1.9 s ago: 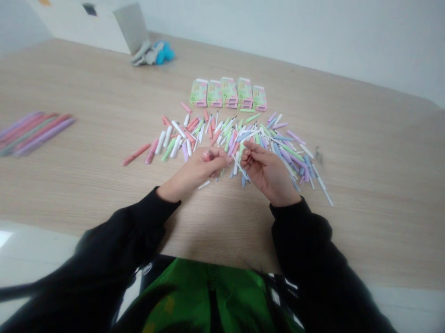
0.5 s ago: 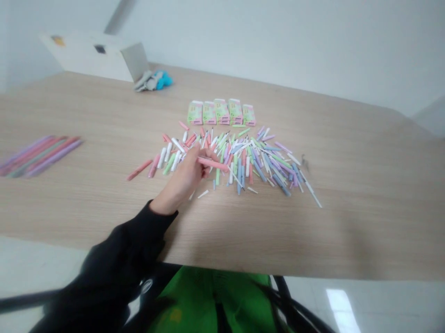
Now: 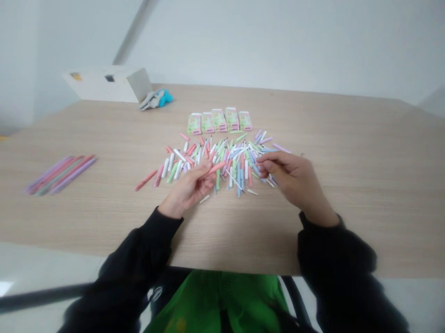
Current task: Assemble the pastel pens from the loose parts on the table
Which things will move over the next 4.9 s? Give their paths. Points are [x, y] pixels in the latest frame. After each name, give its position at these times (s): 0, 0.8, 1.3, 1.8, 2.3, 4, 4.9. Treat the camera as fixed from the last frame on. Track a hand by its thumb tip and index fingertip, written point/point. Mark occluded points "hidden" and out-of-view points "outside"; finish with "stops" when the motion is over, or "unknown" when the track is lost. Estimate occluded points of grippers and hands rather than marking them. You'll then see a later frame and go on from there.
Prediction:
pink pen barrel: [214, 169] [227, 181] [223, 177] [218, 172] [209, 170] hidden [144, 186]
left hand: [214, 166]/[212, 170] [230, 179]/[233, 187] [228, 176]/[233, 184] [221, 170]/[219, 172] [205, 161]/[204, 168] unknown
right hand: [264, 164]/[260, 165] [237, 165]/[240, 166] [239, 165]/[236, 158] [231, 176]/[229, 174] [230, 182]/[227, 177] [242, 174]/[242, 177] [242, 180]/[241, 183]

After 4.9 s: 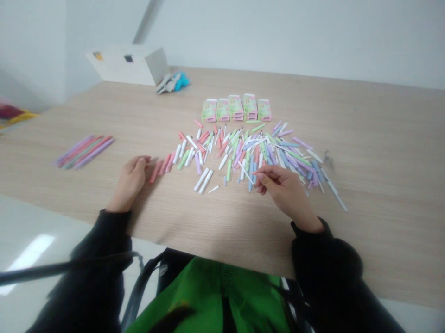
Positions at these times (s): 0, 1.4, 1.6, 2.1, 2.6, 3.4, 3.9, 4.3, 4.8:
pink pen barrel: [164, 165] [171, 156] [176, 151] [234, 176] [235, 178] [232, 179] [234, 181] [236, 182] [231, 179]
left hand: [145, 159]/[153, 159] [172, 157]/[167, 159] [176, 155]/[175, 158] [232, 178]/[231, 187] [234, 181]/[233, 189] [229, 175]/[234, 178] [230, 180]/[237, 182] [234, 182]/[238, 193] [233, 179]/[237, 186]
right hand: [255, 174]/[254, 177] [260, 174]/[257, 177] [261, 173]/[258, 174] [254, 172]/[251, 174] [252, 176]/[247, 179] [251, 176]/[248, 178] [251, 178]/[248, 180] [244, 176]/[245, 173] [246, 172]/[242, 162]

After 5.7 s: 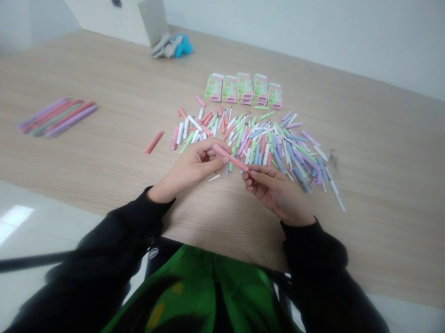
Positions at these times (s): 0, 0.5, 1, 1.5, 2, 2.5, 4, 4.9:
pink pen barrel: [231, 158] [138, 122] [120, 131] [145, 140] stops
pink pen barrel: [205, 130] [205, 130] [205, 130] [205, 130] [205, 130] [212, 110] [245, 159] [243, 157]
left hand: [234, 160]/[230, 158] [146, 123]/[141, 126] [121, 135]/[124, 136] [144, 142]/[136, 140] [199, 128]/[202, 126] [213, 112]/[213, 114] [264, 172]/[252, 178] [259, 163]/[252, 176]
right hand: [248, 173]/[245, 171] [259, 171]/[254, 166] [261, 169]/[259, 175] [266, 171]/[261, 173] [266, 167]/[262, 166] [269, 165]/[263, 172] [259, 165]/[254, 167] [257, 166]/[255, 170]

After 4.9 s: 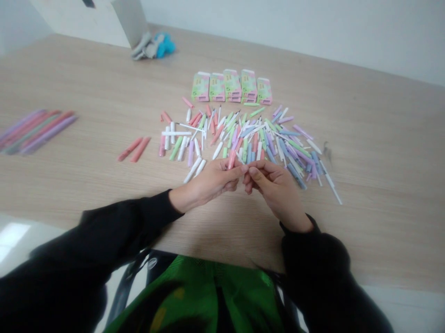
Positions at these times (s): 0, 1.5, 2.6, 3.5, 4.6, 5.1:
pink pen barrel: [232, 159] [219, 161] [232, 172] [234, 172] [225, 157] [229, 160]
left hand: [251, 164]/[244, 178] [218, 149]/[233, 151] [242, 173]/[254, 166] [243, 175]/[253, 169] [222, 144]/[225, 145] [235, 160]/[235, 166]
right hand: [248, 167]/[247, 172] [228, 194]/[221, 191] [252, 165]/[248, 177] [253, 163]/[248, 175] [257, 164]/[254, 173] [255, 162]/[253, 173]

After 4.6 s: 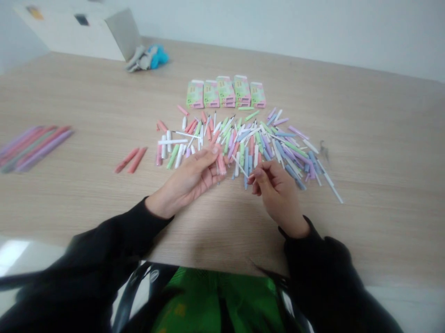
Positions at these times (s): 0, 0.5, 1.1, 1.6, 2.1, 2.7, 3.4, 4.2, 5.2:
pink pen barrel: [221, 164] [225, 166] [227, 173] [226, 169] [221, 169] [225, 173] [228, 175] [224, 169] [219, 167]
white pen refill: [241, 167] [241, 167] hidden hidden [243, 171] [264, 137] [260, 144] [243, 151] [229, 155]
left hand: [218, 150]/[222, 151] [232, 166]/[232, 172] [246, 177]/[235, 188] [244, 173]/[232, 184] [236, 171]/[219, 185] [240, 176]/[225, 187] [243, 182]/[236, 192] [238, 176]/[229, 188] [235, 174]/[226, 184]
right hand: [254, 168]/[253, 177] [252, 167]/[251, 177] [246, 174]/[236, 174] [248, 175]/[238, 159] [250, 175]/[251, 176] [259, 157]/[261, 165] [231, 160]/[238, 171] [228, 151]/[235, 159] [217, 151]/[223, 164]

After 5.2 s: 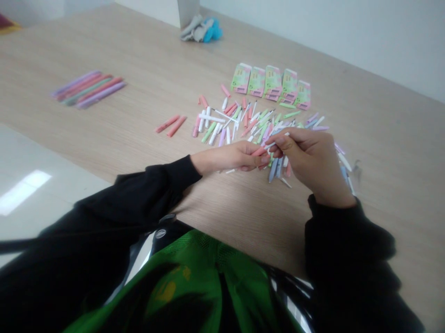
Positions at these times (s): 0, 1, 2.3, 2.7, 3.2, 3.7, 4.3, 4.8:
pink pen barrel: [259, 152] [260, 150] [253, 142] [257, 146] [262, 160] [264, 161] [260, 151] [257, 168]
white pen refill: [276, 142] [278, 139] [304, 165] hidden hidden hidden hidden hidden
left hand: [272, 162]/[261, 170] [272, 161]/[258, 166] [267, 148]/[255, 158] [271, 151]/[255, 163] [279, 170]/[261, 178] [276, 172]/[267, 181] [277, 161]/[270, 172] [274, 194]/[273, 192]
right hand: [271, 133]/[266, 149] [275, 129]/[269, 143] [300, 162]/[294, 157] [289, 158]/[282, 153] [275, 160]/[270, 165] [278, 156]/[275, 159] [297, 159]/[290, 157] [285, 187]/[278, 170]

